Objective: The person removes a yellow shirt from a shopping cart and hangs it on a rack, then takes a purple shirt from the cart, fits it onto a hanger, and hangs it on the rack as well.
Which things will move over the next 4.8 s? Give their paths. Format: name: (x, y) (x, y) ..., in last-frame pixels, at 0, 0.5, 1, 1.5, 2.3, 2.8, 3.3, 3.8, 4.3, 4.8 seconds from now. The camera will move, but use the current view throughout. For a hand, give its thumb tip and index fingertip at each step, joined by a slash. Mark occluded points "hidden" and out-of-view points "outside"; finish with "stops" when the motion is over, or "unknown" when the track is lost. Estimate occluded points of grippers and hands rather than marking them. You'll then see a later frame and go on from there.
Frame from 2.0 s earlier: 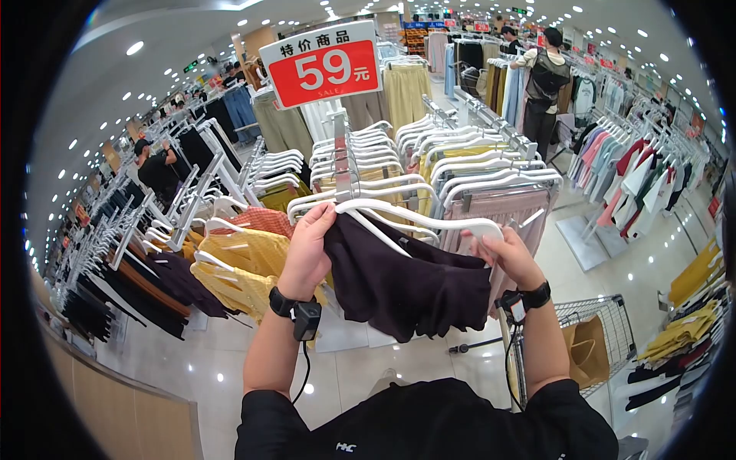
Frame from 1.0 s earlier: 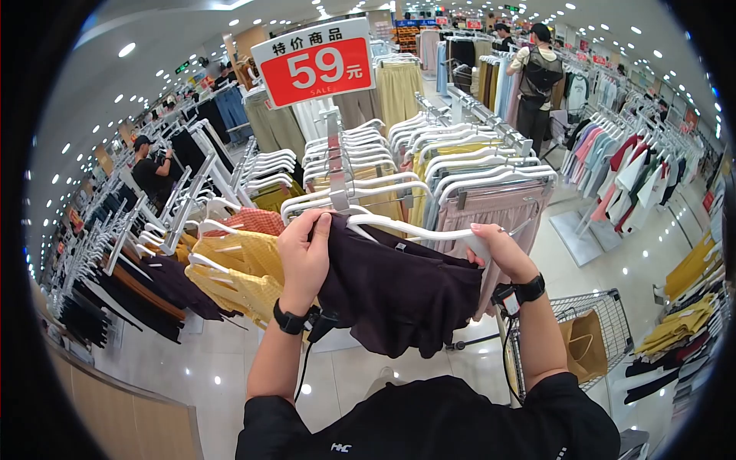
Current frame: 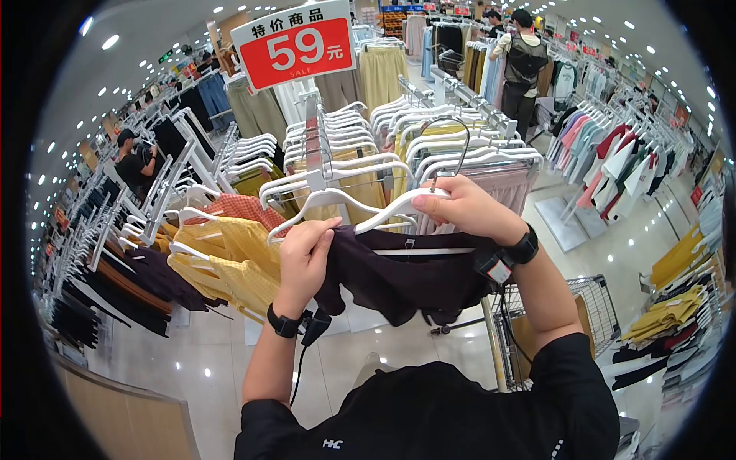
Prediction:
dark purple short-sleeved shirt: (405, 279) (395, 287) (392, 286) (394, 291) (347, 308) (341, 321) (351, 313) (368, 310) (343, 327) (259, 347)
white plastic hanger: (423, 202) (419, 200) (376, 204) (338, 235) (293, 258) (272, 257) (293, 239) (332, 244) (287, 277) (180, 313)
left hand: (331, 230)/(338, 221) (332, 238)/(328, 224) (340, 268)/(331, 262) (368, 299)/(362, 296) (229, 306)/(207, 288) (229, 302)/(223, 300) (236, 292)/(228, 294) (275, 291)/(268, 290) (241, 315)/(234, 312) (165, 341)/(161, 339)
right hand: (414, 199)/(422, 215) (420, 197)/(432, 215) (381, 202)/(384, 206) (346, 239)/(354, 233) (319, 249)/(324, 248) (346, 302)/(338, 265) (404, 251)/(394, 238) (422, 265)/(421, 262) (371, 280)/(371, 270) (219, 312)/(224, 306)

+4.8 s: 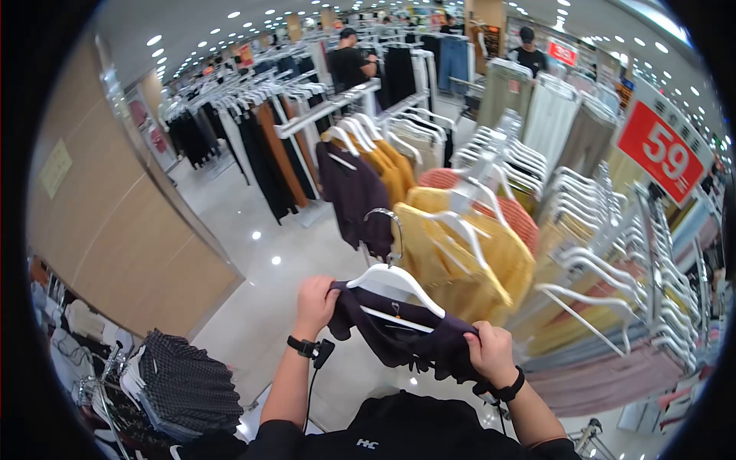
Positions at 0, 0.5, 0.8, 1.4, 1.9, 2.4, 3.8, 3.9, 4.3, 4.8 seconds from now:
dark purple short-sleeved shirt: (403, 339) (342, 237) (351, 211) stops
white plastic hanger: (391, 283) (330, 154) (336, 139) (334, 144) stops
left hand: (338, 291)/(332, 283) (304, 322)/(302, 325) (310, 383)/(309, 391) (305, 376)/(307, 379) (318, 374)/(318, 372) (395, 366)/(395, 365) outside outside outside unknown
right hand: (463, 335)/(473, 332) (370, 194)/(379, 197) (368, 172)/(377, 176) (366, 196)/(374, 175) (439, 358)/(439, 360) outside/(517, 459) outside stops

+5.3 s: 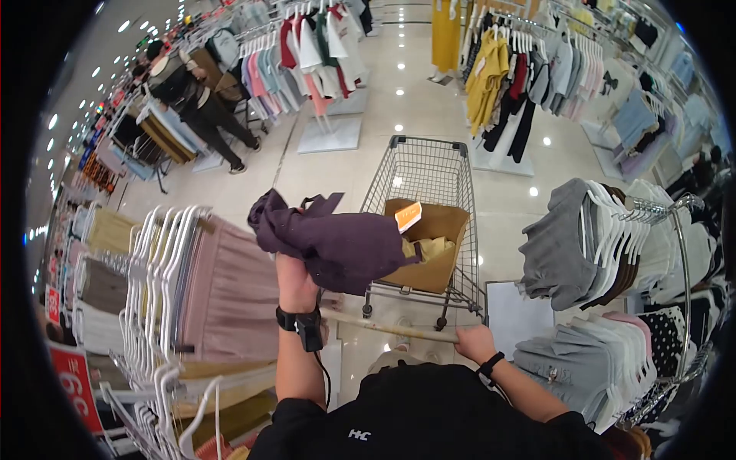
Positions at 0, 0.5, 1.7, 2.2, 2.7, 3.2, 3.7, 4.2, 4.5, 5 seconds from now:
dark purple shirt with orange tag: (333, 244) (294, 383) outside outside outside outside outside outside outside outside
left hand: (290, 225)/(300, 214) (256, 387)/(253, 368) outside outside outside outside outside outside outside outside
right hand: (458, 344)/(464, 339) (456, 339)/(460, 333) outside outside outside outside outside outside outside outside

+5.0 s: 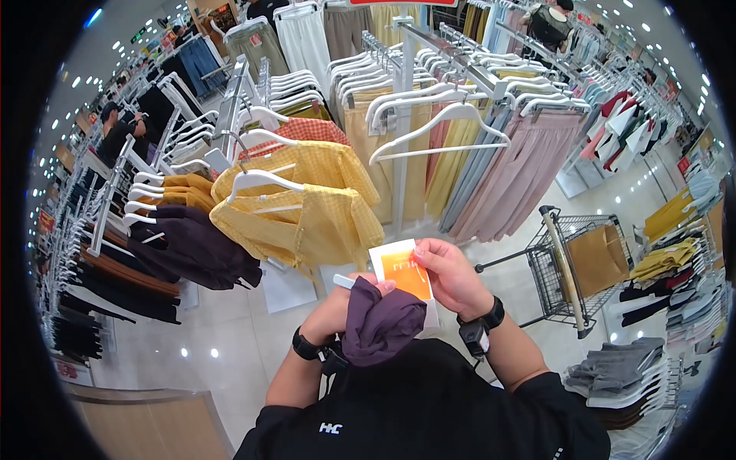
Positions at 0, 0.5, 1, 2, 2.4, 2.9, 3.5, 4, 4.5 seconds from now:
dark purple shirt with orange tag: (379, 322) (392, 325) (361, 280) (384, 290) (417, 241) (382, 279) (440, 277) (397, 286) (433, 276)
left hand: (391, 282)/(388, 302) (402, 283)/(391, 301) (335, 243)/(352, 238) (376, 250)/(387, 248) (375, 252)/(405, 246) (411, 272)/(412, 251) (380, 259)/(411, 256) (404, 274)/(419, 262) (413, 276)/(413, 264)
right hand: (417, 251)/(413, 257) (432, 248)/(428, 255) (441, 254)/(454, 228) (410, 298)/(398, 277) (419, 290)/(410, 274) (438, 264)/(431, 246) (492, 218)/(476, 218) (425, 295)/(424, 271) (457, 226)/(442, 233)

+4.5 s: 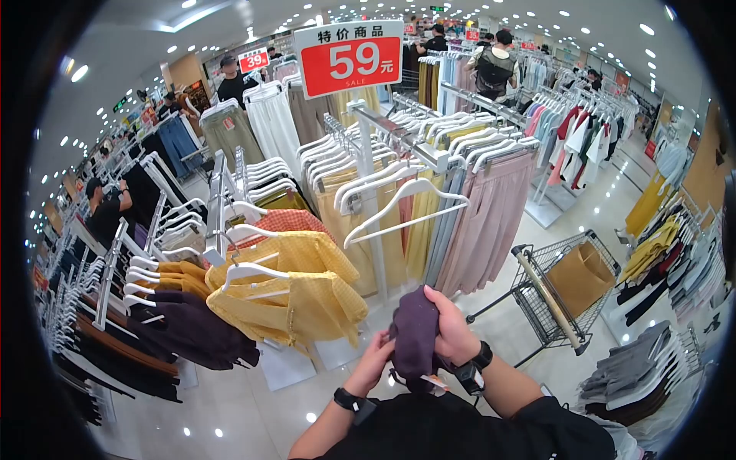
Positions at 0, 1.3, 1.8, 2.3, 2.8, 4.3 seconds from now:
dark purple shirt with orange tag: (414, 336) (475, 306) (491, 297) (489, 276) (501, 252) (484, 279)
left hand: (397, 339)/(397, 329) (461, 291)/(467, 288) (449, 277)/(461, 277) (462, 282)/(463, 265) (466, 270)/(450, 252) (438, 291)/(433, 290)
right hand: (425, 290)/(413, 298) (479, 270)/(459, 275) (510, 256)/(488, 266) (488, 232)/(480, 246) (503, 205)/(506, 220) (519, 243)/(517, 243)

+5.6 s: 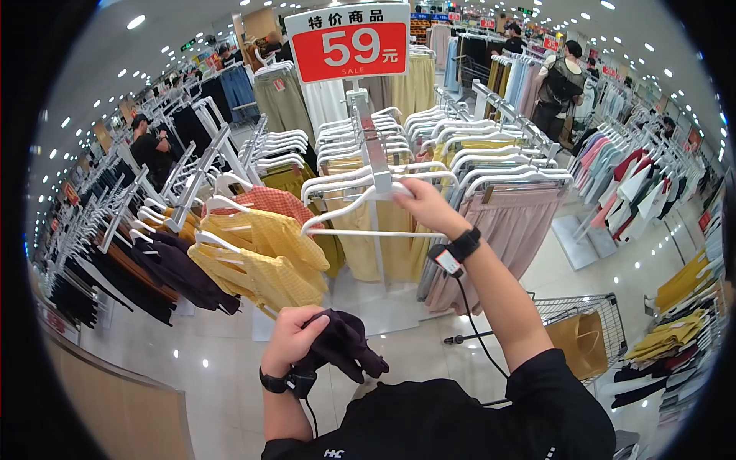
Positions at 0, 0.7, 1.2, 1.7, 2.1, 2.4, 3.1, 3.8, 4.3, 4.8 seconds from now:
dark purple shirt with orange tag: (342, 343) (350, 324) (344, 321) (354, 312) (370, 296) (374, 297) (394, 328) (406, 312) (427, 300) (439, 300)
white plastic hanger: (383, 194) (495, 256) (438, 230) (398, 238) (410, 236) (411, 235) (403, 281) (411, 262) (472, 229) (474, 242)
left hand: (325, 319)/(329, 318) (350, 290)/(349, 283) (336, 277)/(337, 266) (279, 248)/(290, 251) (289, 236)/(310, 233) (286, 229)/(300, 223) (307, 222)/(335, 236) (309, 225)/(340, 233) (330, 220)/(346, 217) (331, 247)/(354, 245)
right hand: (394, 197)/(392, 190) (528, 263)/(514, 272) (476, 206)/(443, 231) (445, 219)/(432, 236) (452, 216)/(439, 234) (452, 216)/(438, 236) (434, 283)/(409, 290) (440, 294)/(427, 303) (499, 266)/(489, 261) (505, 270)/(500, 271)

